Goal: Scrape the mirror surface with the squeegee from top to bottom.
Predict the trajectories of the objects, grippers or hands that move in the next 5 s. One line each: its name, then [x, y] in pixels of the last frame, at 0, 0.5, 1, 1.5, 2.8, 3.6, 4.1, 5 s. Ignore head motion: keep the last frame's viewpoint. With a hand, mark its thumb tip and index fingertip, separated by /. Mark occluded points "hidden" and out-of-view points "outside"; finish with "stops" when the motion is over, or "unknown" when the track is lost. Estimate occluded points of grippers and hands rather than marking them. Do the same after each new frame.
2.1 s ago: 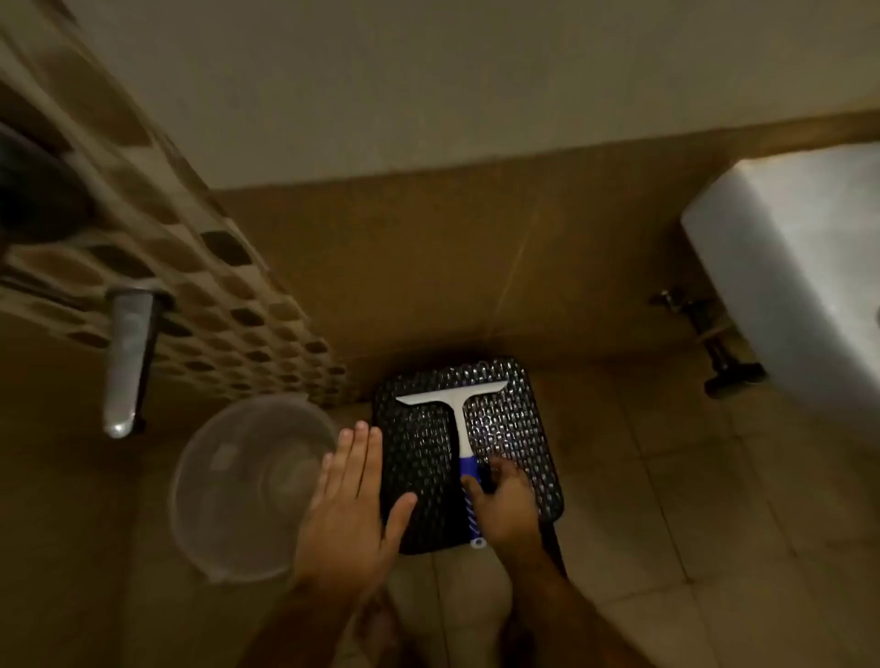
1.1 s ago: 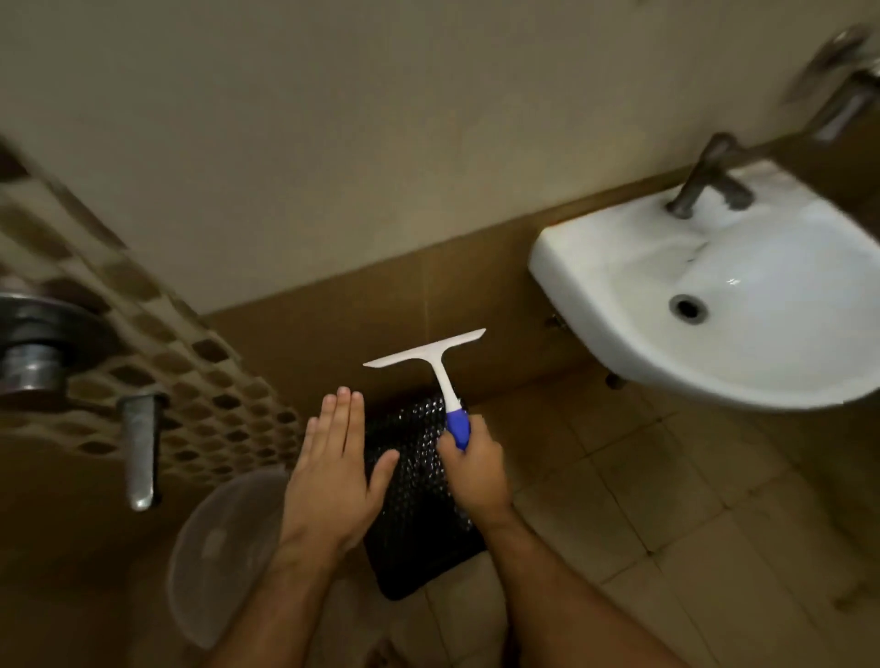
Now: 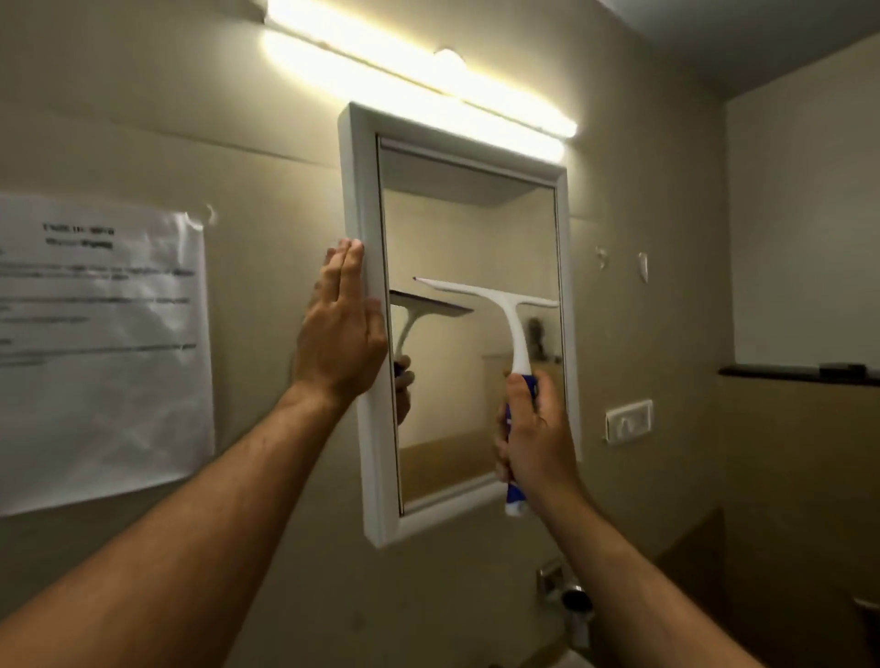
white squeegee with blue handle: [521, 361] [498, 226] [485, 237] [478, 222] [482, 302] [484, 279] [484, 294] [487, 223]
left hand: [373, 294]/[353, 239] [384, 239]/[354, 194] [370, 238]/[351, 192] [351, 248]/[353, 248] [350, 265]/[362, 291] [352, 269]/[367, 298] stops
right hand: [515, 372]/[500, 380] [497, 232]/[481, 242] [480, 244]/[466, 256] [475, 229]/[463, 245] [470, 306]/[462, 344] [476, 286]/[464, 313] [475, 301]/[465, 317] [480, 227]/[471, 246]

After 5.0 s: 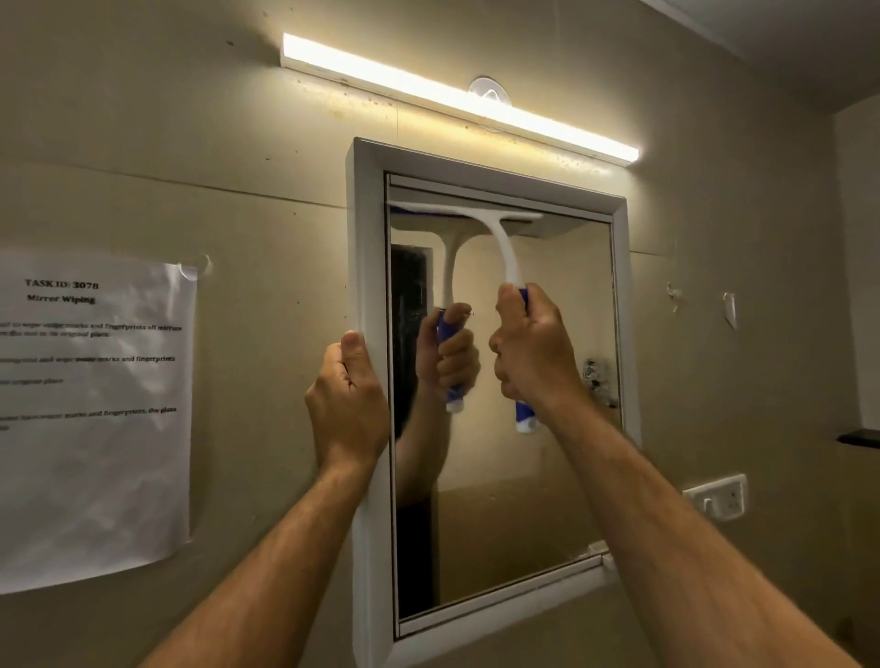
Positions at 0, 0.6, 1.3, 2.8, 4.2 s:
white squeegee with blue handle: [513, 275] [510, 274] [535, 309] [599, 314] [606, 311]
left hand: [345, 337]/[367, 359] [346, 337]/[372, 362] [347, 318]/[369, 347] [336, 301]/[356, 323] [338, 301]/[363, 327]
right hand: [504, 281]/[493, 304] [503, 278]/[488, 298] [526, 313]/[514, 337] [590, 324]/[583, 347] [598, 323]/[590, 344]

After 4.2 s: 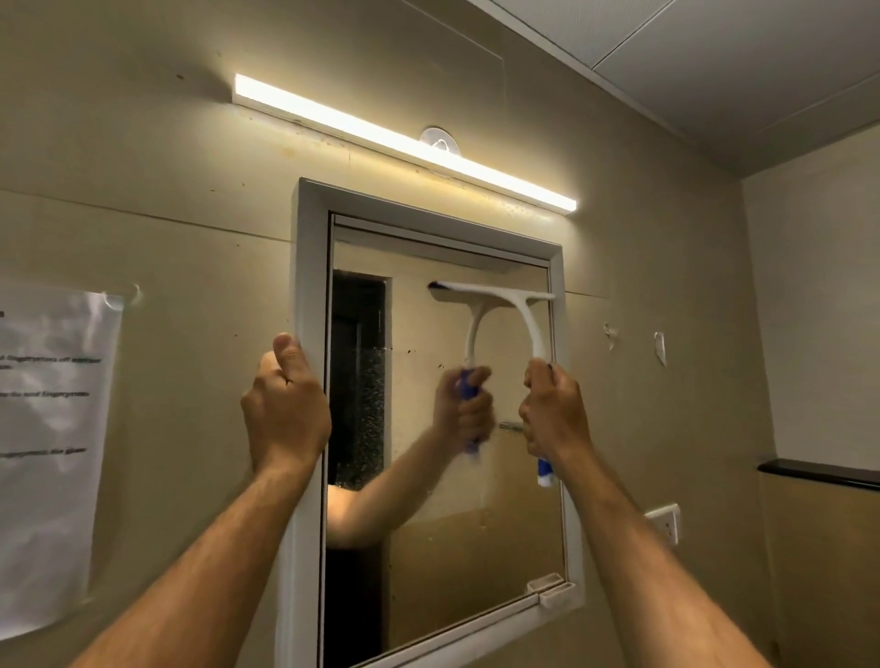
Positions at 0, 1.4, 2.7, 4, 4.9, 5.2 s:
white squeegee with blue handle: [539, 351] [548, 428] [449, 334] [451, 356] [452, 431] [470, 452]
left hand: [274, 336]/[301, 362] [272, 339]/[302, 365] [277, 338]/[310, 366] [278, 336]/[305, 358] [275, 355]/[305, 382] [276, 357]/[306, 392]
right hand: [532, 362]/[525, 382] [540, 436]/[531, 466] [442, 337]/[427, 362] [440, 358]/[425, 379] [438, 442]/[425, 455] [457, 467]/[446, 471]

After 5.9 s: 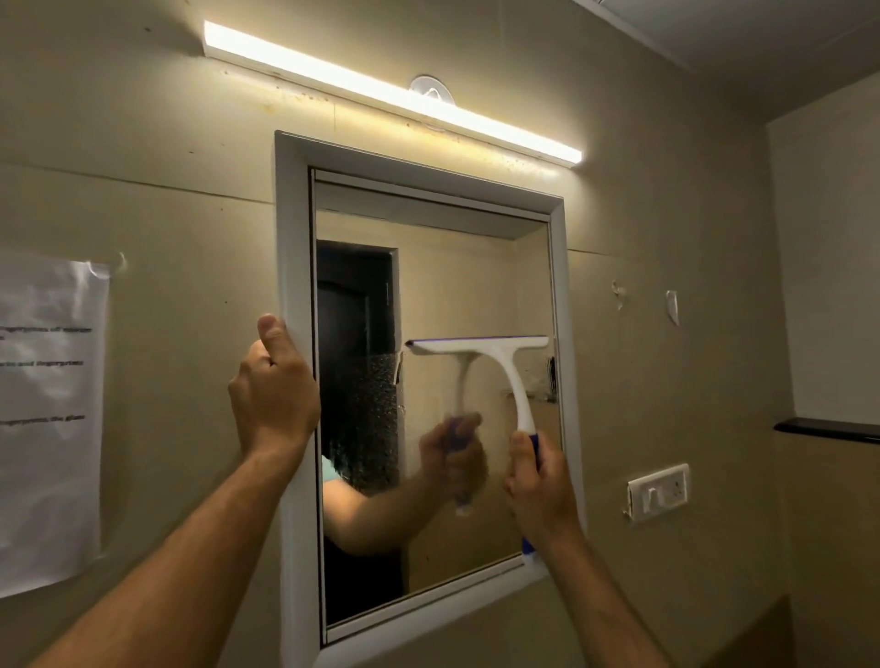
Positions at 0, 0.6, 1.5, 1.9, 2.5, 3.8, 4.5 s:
white squeegee with blue handle: [525, 419] [542, 419] [532, 418] [498, 384] [448, 431] [440, 410] [482, 417]
right hand: [513, 431]/[502, 452] [532, 431]/[523, 453] [521, 429]/[512, 458] [485, 396]/[474, 418] [433, 447]/[424, 457] [423, 425]/[415, 428] [469, 424]/[457, 439]

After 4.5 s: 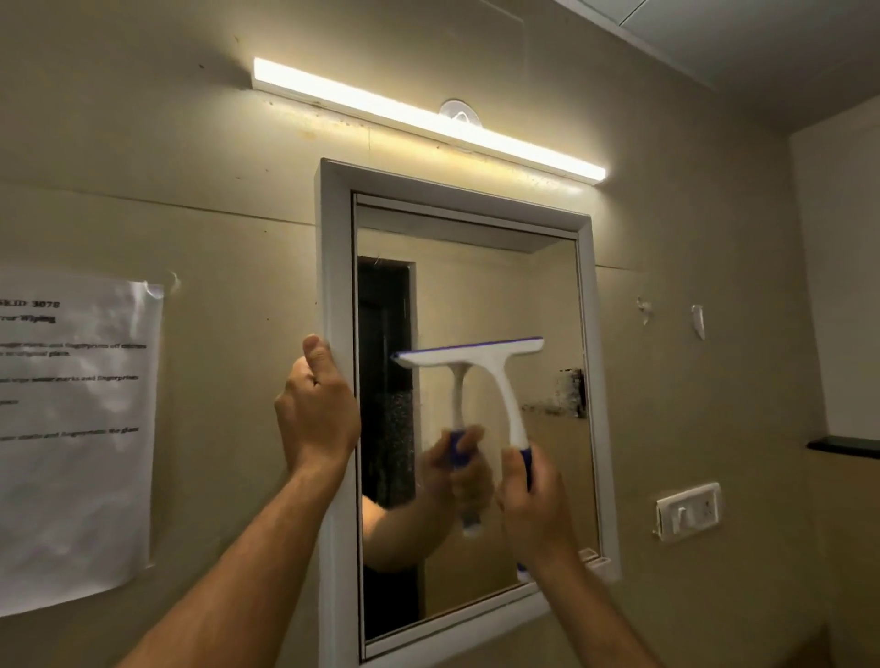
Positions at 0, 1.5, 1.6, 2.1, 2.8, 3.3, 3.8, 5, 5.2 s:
white squeegee with blue handle: [517, 432] [559, 320] [565, 364] [577, 397] [578, 461] [538, 480] [492, 476] [483, 549] [489, 491]
left hand: [306, 341]/[333, 364] [387, 333]/[413, 378] [488, 368]/[460, 391] [306, 336]/[333, 372] [308, 356]/[336, 386] [309, 363]/[319, 363] [312, 368]/[321, 367] [308, 369]/[339, 372] [305, 367]/[320, 366]
right hand: [505, 439]/[493, 454] [549, 324]/[541, 350] [554, 372]/[545, 395] [565, 405]/[553, 428] [567, 470]/[558, 493] [525, 494]/[514, 514] [479, 490]/[467, 500] [469, 580]/[459, 592] [472, 509]/[465, 521]

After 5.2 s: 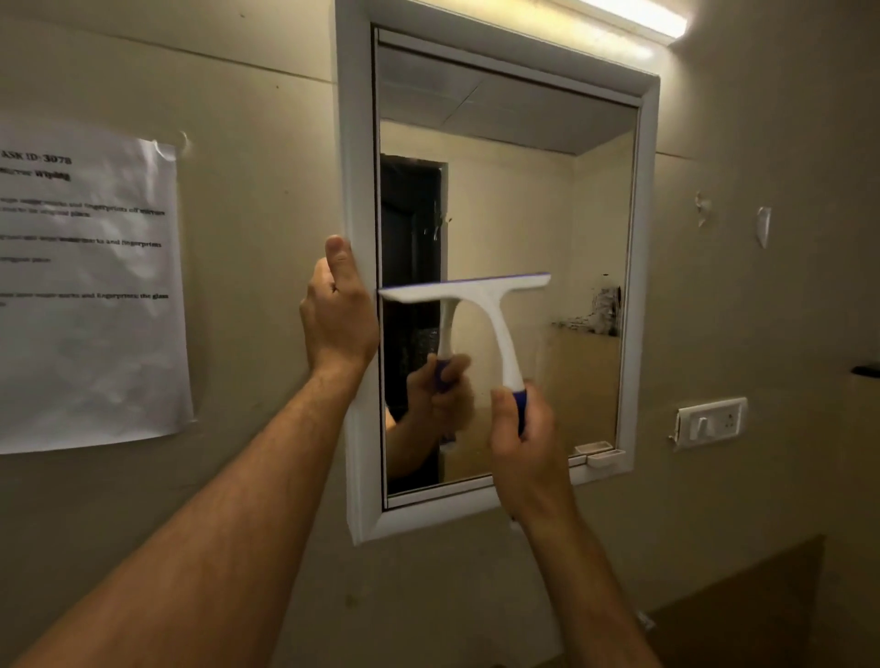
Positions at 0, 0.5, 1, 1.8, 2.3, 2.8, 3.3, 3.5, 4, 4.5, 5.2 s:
white squeegee with blue handle: [512, 373] [532, 371] [578, 396] [610, 345] [609, 351] [550, 369] [511, 378] [504, 430] [502, 264] [496, 337] [494, 287]
left hand: [325, 237]/[342, 243] [325, 240]/[336, 244] [325, 239]/[336, 244] [327, 240]/[340, 249] [325, 243]/[356, 281] [325, 243]/[346, 257] [326, 244]/[345, 251] [328, 244]/[339, 246] [330, 242]/[363, 265] [330, 245]/[359, 271] [330, 244]/[356, 269]
right hand: [494, 388]/[486, 401] [518, 383]/[507, 398] [564, 408]/[550, 425] [597, 355]/[583, 376] [594, 361]/[578, 386] [551, 383]/[529, 403] [510, 387]/[482, 408] [513, 453]/[475, 447] [508, 266]/[477, 304] [499, 348]/[468, 376] [499, 291]/[468, 328]

